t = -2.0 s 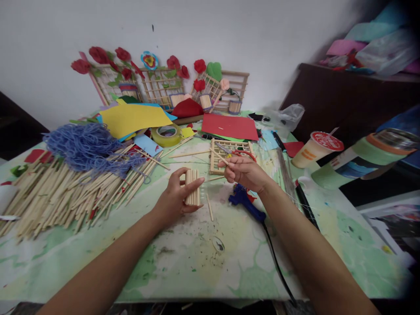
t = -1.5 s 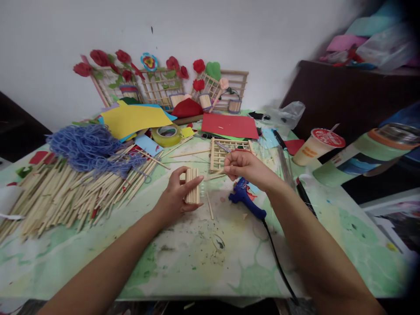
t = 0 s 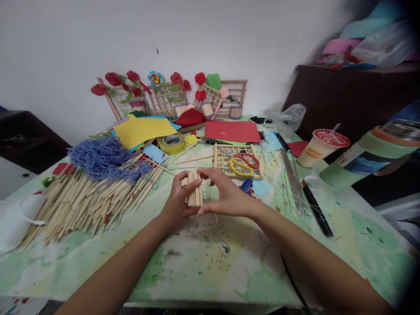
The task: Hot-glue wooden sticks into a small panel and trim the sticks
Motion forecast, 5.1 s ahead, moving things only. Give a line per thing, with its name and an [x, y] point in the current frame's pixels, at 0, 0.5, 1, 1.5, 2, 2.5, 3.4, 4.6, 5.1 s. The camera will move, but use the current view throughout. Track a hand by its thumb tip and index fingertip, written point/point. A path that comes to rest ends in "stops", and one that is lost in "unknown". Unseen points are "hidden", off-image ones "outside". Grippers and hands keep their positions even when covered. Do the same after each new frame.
short wooden stick: [201, 190] [200, 191] [199, 192] [201, 192] [221, 173] [216, 177] [205, 186] [205, 189] [209, 188]
right hand: [197, 217]/[193, 172] [195, 217]/[195, 174] [196, 221]/[194, 171] [202, 224]/[195, 167] [217, 175]/[215, 170] [225, 198]/[221, 188] [201, 187]/[200, 171] [205, 201]/[198, 180] [207, 181]/[204, 172]

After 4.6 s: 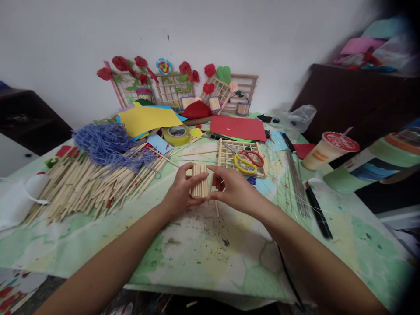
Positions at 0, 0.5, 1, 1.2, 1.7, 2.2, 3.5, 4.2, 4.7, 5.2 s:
right hand: [209, 194]/[203, 173] [213, 174]/[210, 165] [208, 174]/[206, 167] [204, 183]/[204, 166] [202, 207]/[204, 166] [201, 209]/[204, 164] [201, 210]/[204, 166] [201, 205]/[203, 164] [202, 208]/[205, 159] [210, 201]/[210, 159]

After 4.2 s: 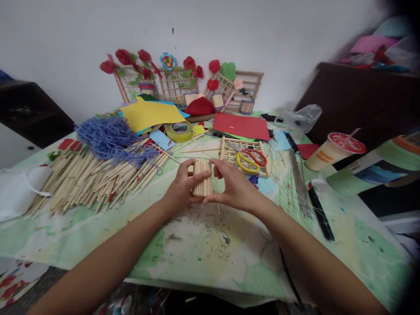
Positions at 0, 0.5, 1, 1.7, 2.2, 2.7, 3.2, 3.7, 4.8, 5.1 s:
small wooden stick panel: [202, 179] [203, 181] [199, 177] [197, 176] [200, 178] [208, 182] [214, 179] stops
short wooden stick: [211, 179] [212, 180] [218, 176] [216, 201] [218, 200] [240, 179] [244, 184] [242, 185] [239, 187] [238, 187]
left hand: [208, 198]/[211, 173] [206, 199]/[210, 176] [202, 192]/[208, 172] [201, 189]/[204, 169] [204, 192]/[207, 172] [210, 194]/[216, 176] [205, 180]/[209, 166] [121, 166]/[123, 169] [136, 175]/[136, 180] [134, 173]/[132, 179]
right hand: [203, 202]/[206, 161] [204, 205]/[208, 156] [212, 199]/[213, 156] [217, 220]/[219, 197] [219, 214]/[218, 194] [236, 190]/[246, 161] [242, 193]/[248, 167] [241, 194]/[246, 170] [238, 198]/[242, 172] [238, 197]/[242, 172]

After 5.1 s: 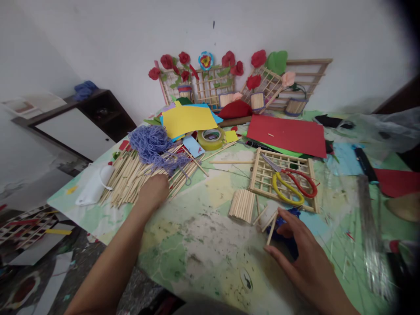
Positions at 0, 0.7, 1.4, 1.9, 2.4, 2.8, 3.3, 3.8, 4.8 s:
short wooden stick: [272, 228] [271, 229] [269, 229] [267, 230] [268, 230] [267, 230] [268, 232] [266, 231] [265, 238]
long wooden stick: hidden [176, 174] [172, 189] [198, 221] [220, 218] stops
long wooden stick: hidden hidden hidden hidden hidden hidden [173, 185] [144, 179] [203, 225]
left hand: [167, 181]/[165, 184] [170, 185]/[170, 184] [179, 186]/[186, 180] [211, 209]/[214, 196] [172, 192]/[174, 194] [169, 192]/[168, 196] [164, 196]/[165, 198] [132, 185]/[129, 183] [208, 194]/[206, 192]
right hand: [269, 241]/[280, 209] [267, 242]/[277, 210] [266, 241]/[275, 210] [264, 244]/[272, 211] [264, 244]/[274, 212] [264, 245]/[272, 212] [264, 246]/[272, 213] [262, 245]/[270, 214] [260, 254]/[271, 220]

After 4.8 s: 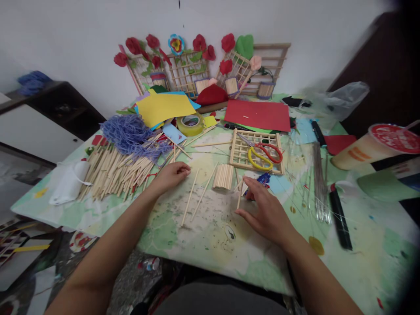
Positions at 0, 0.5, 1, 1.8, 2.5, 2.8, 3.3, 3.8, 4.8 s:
short wooden stick: [240, 194] [239, 193] [239, 195] [237, 196] [239, 196] [236, 198] [231, 205] stops
long wooden stick: [190, 197] [190, 197] [198, 190] [202, 188] [204, 190] [214, 179] [233, 184] [231, 185] [232, 178]
left hand: [191, 172]/[191, 172] [174, 171]/[175, 171] [203, 181]/[199, 185] [204, 187]/[201, 187] [203, 192]/[195, 199] [217, 182]/[211, 191] [236, 191]/[232, 195] [235, 192]/[232, 194] [236, 197]/[235, 202]
right hand: [238, 209]/[243, 179] [238, 208]/[243, 177] [237, 211]/[242, 178] [235, 213]/[240, 179] [235, 212]/[244, 178] [231, 216]/[242, 181] [227, 220]/[236, 185] [225, 222]/[234, 185] [225, 225]/[239, 183]

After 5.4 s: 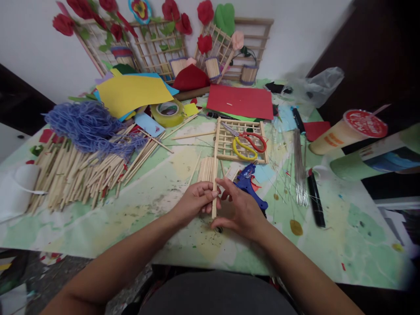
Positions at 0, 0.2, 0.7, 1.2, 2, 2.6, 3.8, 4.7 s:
small wooden stick panel: [207, 170] [207, 170] [207, 170] [207, 170] [202, 171] [179, 148] [181, 145] [181, 145]
short wooden stick: [215, 202] [215, 203] [215, 203] [216, 204] [170, 165] [180, 181] [204, 198] [201, 186]
long wooden stick: [215, 175] [215, 175] [215, 175] [215, 177] [155, 142] [170, 151] [207, 175] [195, 168]
left hand: [221, 192]/[220, 197] [220, 192]/[219, 197] [221, 193]/[220, 199] [221, 193]/[219, 200] [170, 153]/[172, 156] [181, 165]/[184, 171] [210, 184]/[211, 192] [204, 174]/[204, 181]
right hand: [211, 226]/[223, 177] [212, 220]/[222, 178] [214, 219]/[223, 179] [214, 219]/[221, 180] [204, 188]/[203, 155] [177, 156]/[181, 133] [194, 216]/[203, 175] [253, 144]/[257, 133]

